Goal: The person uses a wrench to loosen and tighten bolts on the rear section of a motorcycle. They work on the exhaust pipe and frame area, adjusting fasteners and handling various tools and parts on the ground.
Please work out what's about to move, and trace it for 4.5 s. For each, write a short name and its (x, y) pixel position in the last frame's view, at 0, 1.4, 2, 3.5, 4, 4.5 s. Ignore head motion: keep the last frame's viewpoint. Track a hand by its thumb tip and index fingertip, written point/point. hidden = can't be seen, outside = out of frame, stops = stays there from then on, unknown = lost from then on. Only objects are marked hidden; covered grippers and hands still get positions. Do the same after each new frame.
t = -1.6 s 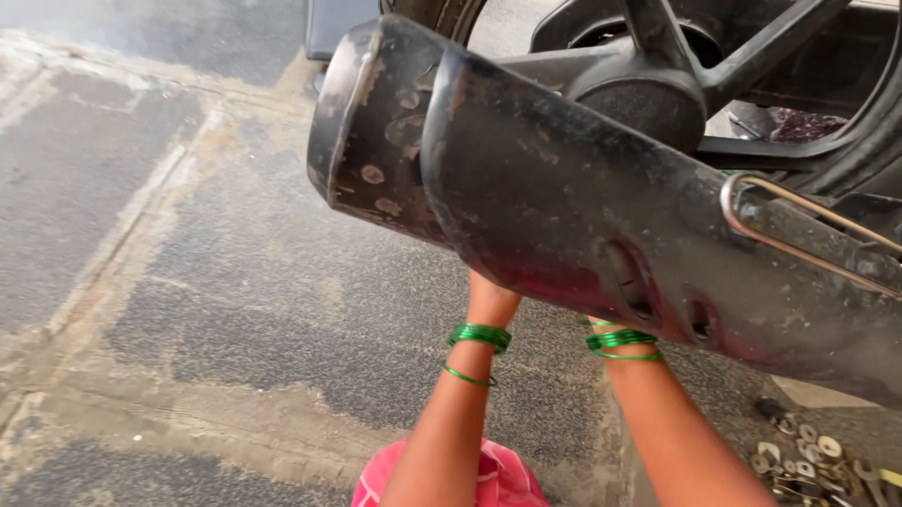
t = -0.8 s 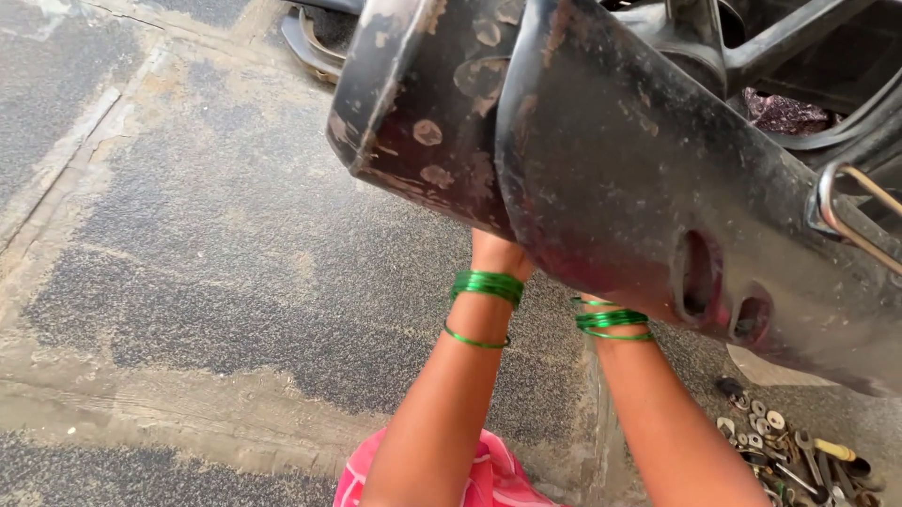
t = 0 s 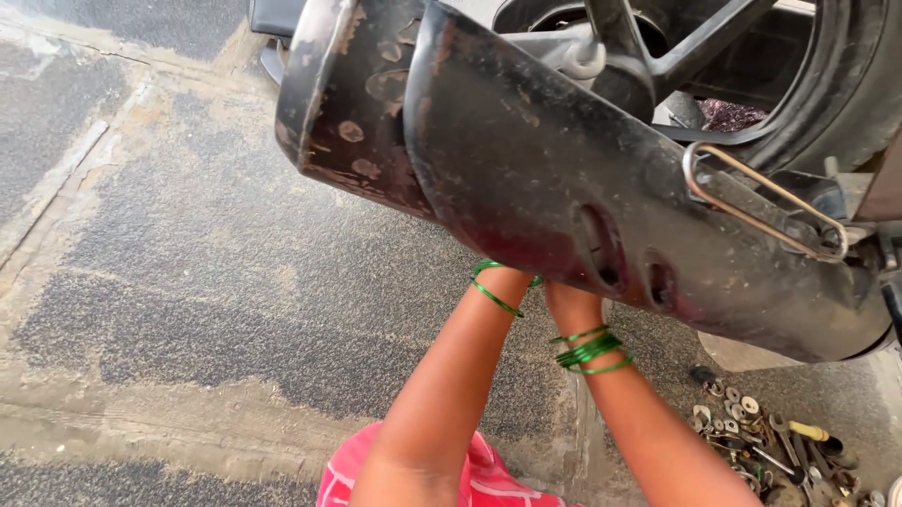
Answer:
left hand: (534, 174)/(551, 152) (584, 186)/(574, 163) (539, 185)/(541, 182) unknown
right hand: (548, 253)/(550, 244) (608, 213)/(592, 188) (591, 153)/(581, 156) (625, 153)/(605, 166) (575, 153)/(563, 166) (507, 159)/(506, 148)

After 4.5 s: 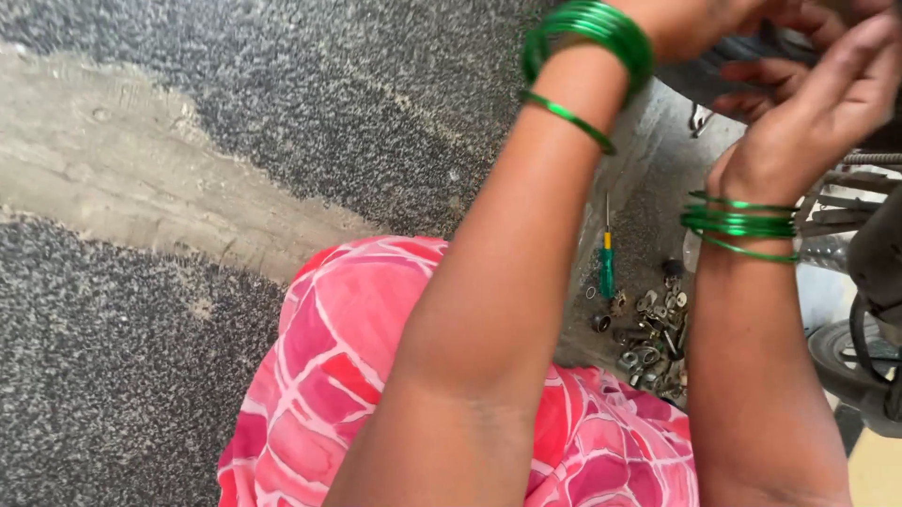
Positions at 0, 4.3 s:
right hand: (860, 51)/(840, 16) (757, 57)/(774, 36)

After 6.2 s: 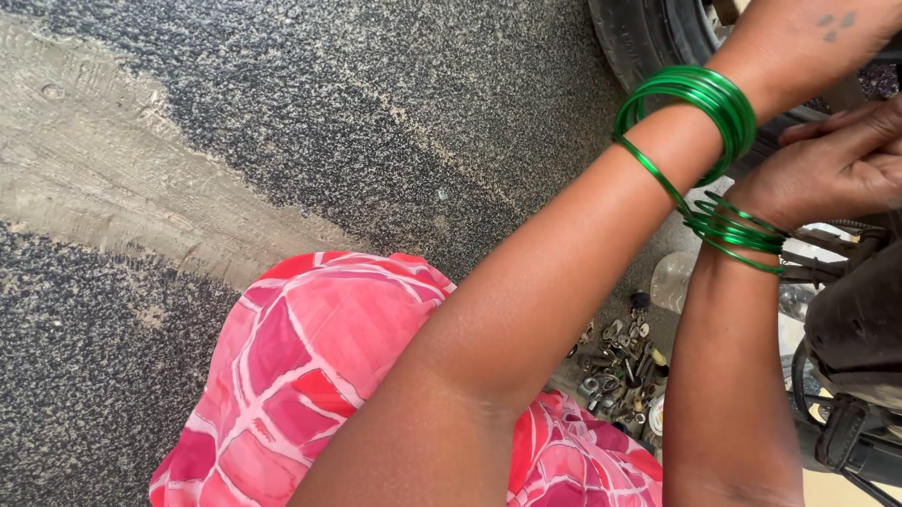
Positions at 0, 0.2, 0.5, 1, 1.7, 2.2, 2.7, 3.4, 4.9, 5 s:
silver open-ended wrench: hidden hidden hidden hidden hidden (683, 326) (687, 469) (632, 368) outside outside
right hand: outside/(836, 133) outside/(841, 126) (873, 85)/(839, 99) (810, 97)/(811, 95) (789, 300)/(775, 275) (781, 445)/(784, 412) (664, 483)/(679, 460) (663, 379)/(653, 357) outside outside

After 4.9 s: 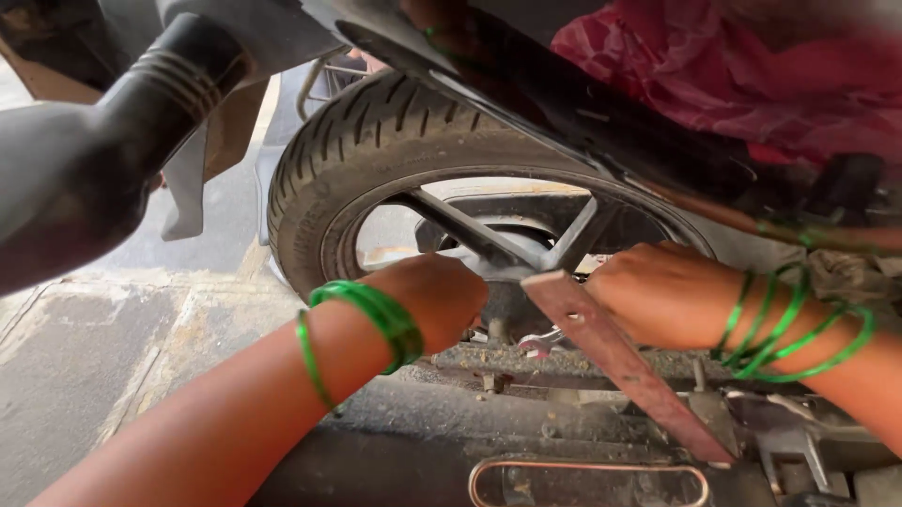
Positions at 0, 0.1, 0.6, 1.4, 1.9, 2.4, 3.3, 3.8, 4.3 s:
silver open-ended wrench: (555, 334) (551, 344) (545, 332) (577, 363) (559, 384) (558, 388) (554, 363) (547, 366) hidden
left hand: (461, 323)/(462, 320) (476, 332)/(472, 328) (456, 329)/(460, 326) (456, 355)/(458, 352) (485, 393)/(508, 382) (481, 395)/(496, 391) (494, 368)/(509, 350) (492, 353)/(504, 339) (459, 363)/(473, 350)
right hand: (615, 313)/(609, 307) (605, 321)/(605, 314) (575, 330)/(570, 323) (593, 342)/(581, 346) (578, 378)/(581, 382) (572, 386)/(579, 391) (561, 364)/(546, 366) (560, 362)/(541, 366) (500, 355)/(501, 354)

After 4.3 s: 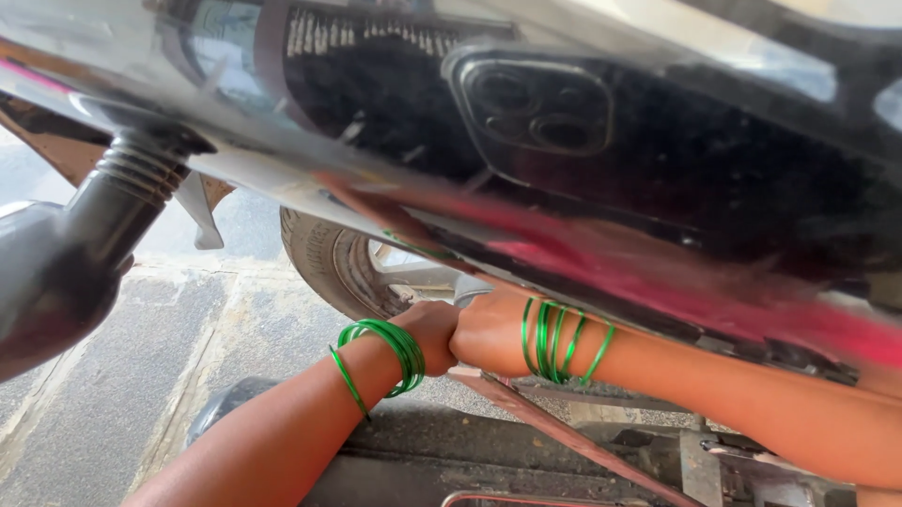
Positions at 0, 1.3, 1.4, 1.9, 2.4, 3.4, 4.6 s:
silver open-ended wrench: hidden (529, 370) (502, 354) (511, 362) (502, 365) (507, 350) (525, 340)
left hand: (453, 359)/(468, 347) (502, 380)/(517, 361) (505, 382)/(513, 363) (513, 379)/(501, 360) (501, 376)/(504, 351) (516, 365)/(518, 345) (521, 356)/(513, 339)
right hand: (487, 357)/(489, 357) (530, 369)/(523, 355) (522, 365)/(513, 349) (506, 345)/(502, 330) (505, 350)/(505, 333) (520, 342)/(522, 323) (534, 331)/(524, 312)

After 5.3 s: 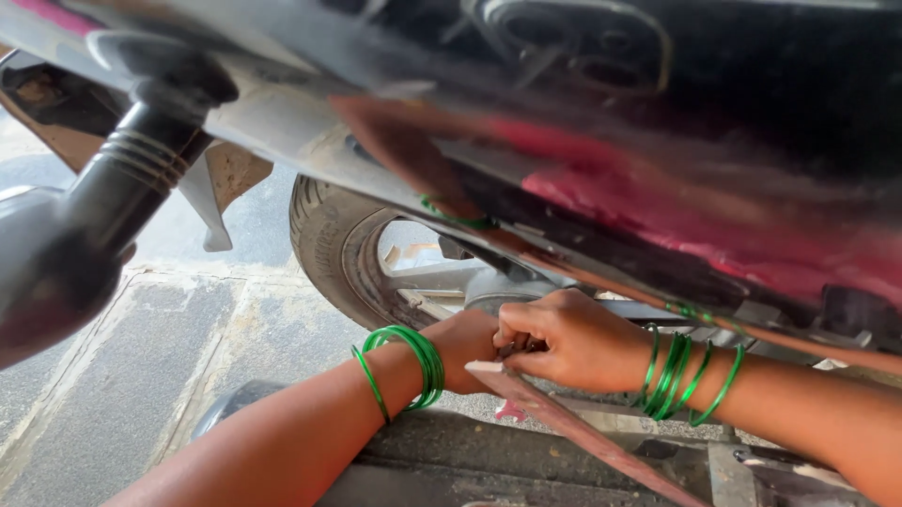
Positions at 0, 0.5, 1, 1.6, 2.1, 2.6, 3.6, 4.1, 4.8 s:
silver open-ended wrench: (510, 377) (497, 375) (517, 357) (524, 352) (530, 348) (524, 356) (512, 373) (545, 375) (793, 372)
left hand: (518, 396)/(518, 363) (509, 391)/(517, 365) (510, 370)/(502, 357) (526, 387)/(520, 377) (526, 365)/(526, 348) (519, 368)/(499, 337) (516, 378)/(523, 356) (514, 344)/(515, 328) (429, 399)/(427, 351)
right hand: (509, 367)/(513, 345) (503, 372)/(500, 354) (515, 342)/(513, 322) (547, 391)/(543, 381) (532, 336)/(525, 319) (518, 337)/(529, 322) (521, 360)/(517, 340) (583, 352)/(580, 345) (860, 436)/(834, 390)

